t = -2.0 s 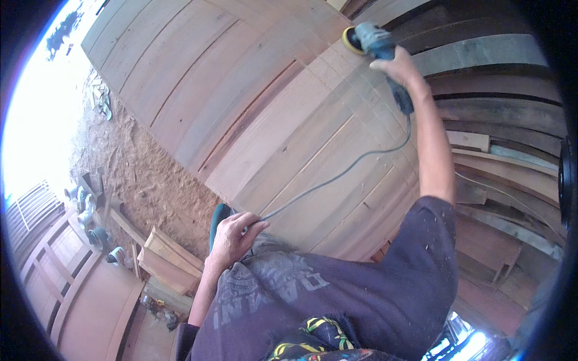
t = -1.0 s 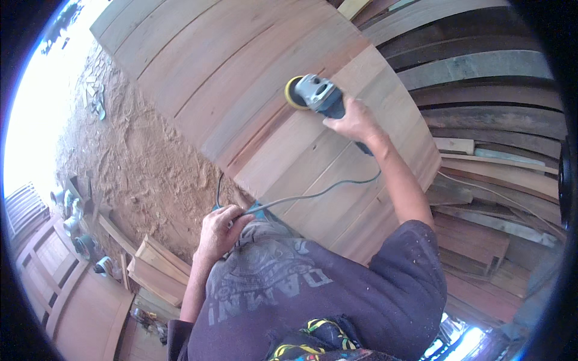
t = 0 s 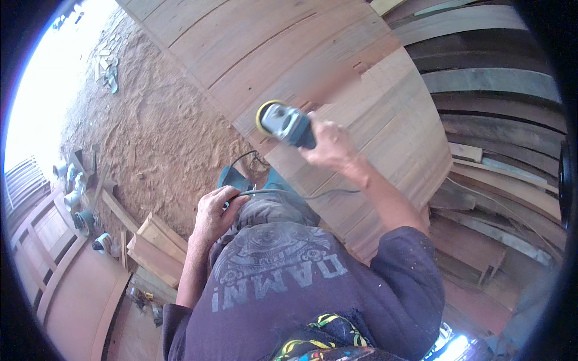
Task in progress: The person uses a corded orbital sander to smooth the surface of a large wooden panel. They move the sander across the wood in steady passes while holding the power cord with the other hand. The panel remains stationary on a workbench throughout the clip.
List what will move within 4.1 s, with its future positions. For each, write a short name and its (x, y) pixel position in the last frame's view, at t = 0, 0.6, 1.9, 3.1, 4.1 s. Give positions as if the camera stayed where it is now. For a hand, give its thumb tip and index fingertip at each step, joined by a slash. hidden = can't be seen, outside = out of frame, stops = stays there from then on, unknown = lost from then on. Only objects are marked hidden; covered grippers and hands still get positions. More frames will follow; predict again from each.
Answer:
blue-grey sander with yellow disc: (291, 125) (389, 55) (388, 34) (364, 37) (304, 58)
grey power cord: (300, 196) (356, 154) (351, 132) (340, 134) (306, 152)
left hand: (246, 198)/(240, 196) (284, 185)/(276, 182) (278, 165)/(270, 162) (263, 164)/(257, 161) (240, 170)/(235, 168)
right hand: (303, 147)/(309, 124) (385, 66)/(390, 57) (383, 51)/(390, 49) (363, 55)/(368, 46) (311, 78)/(320, 56)

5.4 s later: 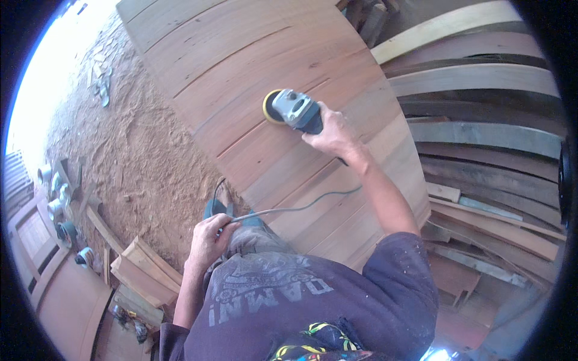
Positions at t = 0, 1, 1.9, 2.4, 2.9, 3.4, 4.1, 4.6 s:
blue-grey sander with yellow disc: (300, 112) (351, 97) (309, 120) (340, 104) (375, 84) (394, 78) (260, 172) (309, 136)
grey power cord: (298, 209) (298, 204) (302, 213) (318, 202) (341, 185) (346, 179) (274, 241) (307, 218)
left hand: (236, 226)/(232, 224) (234, 237)/(230, 234) (240, 232)/(235, 227) (253, 223)/(248, 219) (271, 213)/(265, 210) (277, 222)/(271, 216) (221, 246)/(218, 241) (244, 236)/(240, 232)
right hand: (306, 132)/(312, 108) (340, 116)/(346, 110) (312, 143)/(321, 120) (340, 123)/(349, 104) (371, 101)/(376, 90) (386, 87)/(389, 84) (273, 191)/(281, 167) (318, 156)/(326, 137)

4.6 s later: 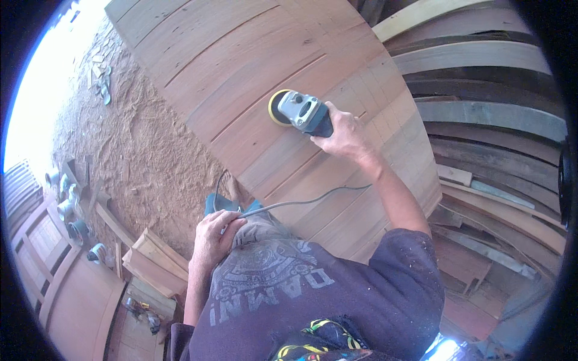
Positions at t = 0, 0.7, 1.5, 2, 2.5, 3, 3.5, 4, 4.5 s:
blue-grey sander with yellow disc: (306, 115) (388, 65) (346, 106) (282, 156) (346, 105) (390, 74) (407, 74) (275, 172) (334, 128)
grey power cord: (307, 201) (349, 172) (306, 208) (285, 226) (333, 200) (355, 180) (345, 180) (281, 240) (321, 219)
left hand: (241, 221)/(238, 217) (276, 204)/(271, 199) (237, 231)/(234, 226) (225, 238)/(223, 234) (263, 223)/(260, 218) (284, 215)/(280, 210) (274, 228)/(269, 222) (224, 245)/(221, 241) (253, 238)/(250, 232)
right hand: (317, 134)/(324, 114) (383, 81)/(388, 73) (340, 133)/(347, 118) (294, 175)/(301, 153) (352, 125)/(358, 107) (387, 94)/(391, 84) (394, 88)/(397, 86) (288, 192)/(295, 165) (340, 149)/(346, 126)

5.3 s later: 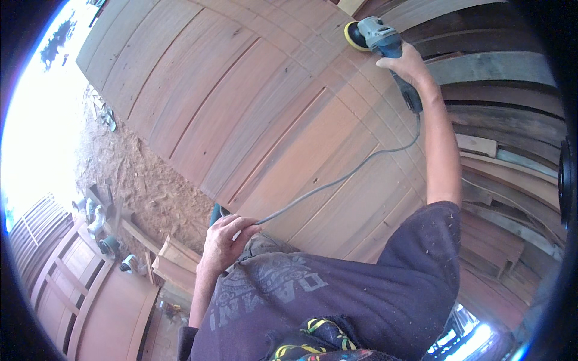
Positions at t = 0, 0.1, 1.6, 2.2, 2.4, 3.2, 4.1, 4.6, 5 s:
blue-grey sander with yellow disc: (384, 42) (388, 40) (359, 80) (400, 50) (399, 68) (306, 158) (408, 56) (342, 142) (290, 193)
grey power cord: (341, 178) (344, 176) (332, 208) (350, 190) (329, 202) (302, 247) (361, 197) (311, 244) (289, 260)
left hand: (258, 229)/(253, 224) (260, 231)/(255, 225) (251, 241)/(248, 235) (270, 241)/(266, 235) (252, 252)/(248, 247) (240, 262)/(237, 257) (285, 250)/(281, 244) (247, 266)/(242, 261) (235, 272)/(231, 268)
right hand: (380, 61)/(386, 50) (383, 58)/(389, 48) (360, 105)/(368, 91) (393, 66)/(399, 58) (383, 89)/(389, 77) (316, 180)/(321, 152) (401, 75)/(407, 65) (340, 170)/(350, 153) (302, 211)/(307, 186)

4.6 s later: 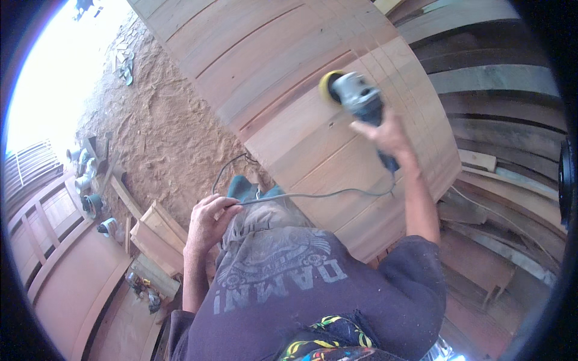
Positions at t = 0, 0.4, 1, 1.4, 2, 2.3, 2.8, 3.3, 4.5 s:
blue-grey sander with yellow disc: (359, 99) (302, 139) (382, 84) (422, 64) (338, 137) (312, 154) (379, 110) (435, 80) (369, 130)
grey power cord: (316, 196) (287, 214) (352, 185) (376, 168) (319, 218) (294, 226) (348, 205) (382, 180) (345, 218)
left hand: (240, 209)/(236, 203) (223, 219)/(220, 214) (269, 206)/(266, 198) (296, 200)/(292, 193) (245, 222)/(241, 216) (233, 230)/(229, 224) (269, 217)/(265, 211) (303, 210)/(298, 204) (271, 227)/(267, 220)
right hand: (355, 124)/(364, 114) (311, 161)/(320, 135) (384, 106)/(391, 93) (417, 81)/(421, 74) (340, 163)/(350, 145) (319, 178)/(329, 153) (379, 132)/(389, 122) (428, 94)/(433, 91) (374, 150)/(382, 133)

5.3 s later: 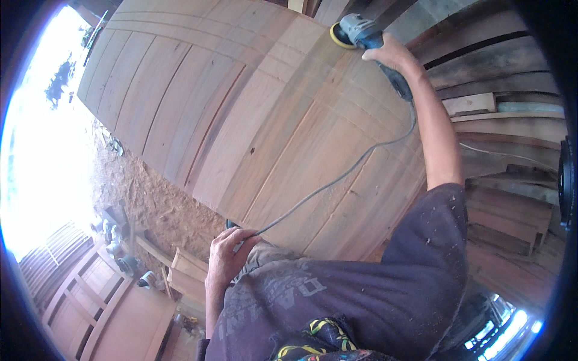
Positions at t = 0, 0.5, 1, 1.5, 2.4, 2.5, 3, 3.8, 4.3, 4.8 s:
blue-grey sander with yellow disc: (363, 35) (328, 102) (337, 79) (359, 40) (330, 52) (345, 39) (242, 70) (184, 99) (258, 2) (177, 106)
grey power cord: (341, 176) (314, 214) (330, 200) (340, 176) (328, 182) (320, 182) (210, 206) (175, 184) (207, 124) (172, 174)
left hand: (258, 239)/(254, 234) (242, 243)/(239, 237) (248, 235)/(244, 230) (250, 230)/(246, 226) (247, 232)/(242, 228) (241, 233)/(236, 229) (159, 229)/(153, 226) (139, 206)/(135, 203) (148, 181)/(145, 176) (136, 184)/(133, 180)
right hand: (364, 56)/(371, 45) (339, 126)/(348, 105) (348, 99)/(355, 84) (365, 61)/(371, 47) (337, 74)/(339, 56) (343, 61)/(350, 48) (239, 95)/(249, 85) (190, 114)/(194, 91) (257, 21)/(267, 13) (191, 111)/(195, 91)

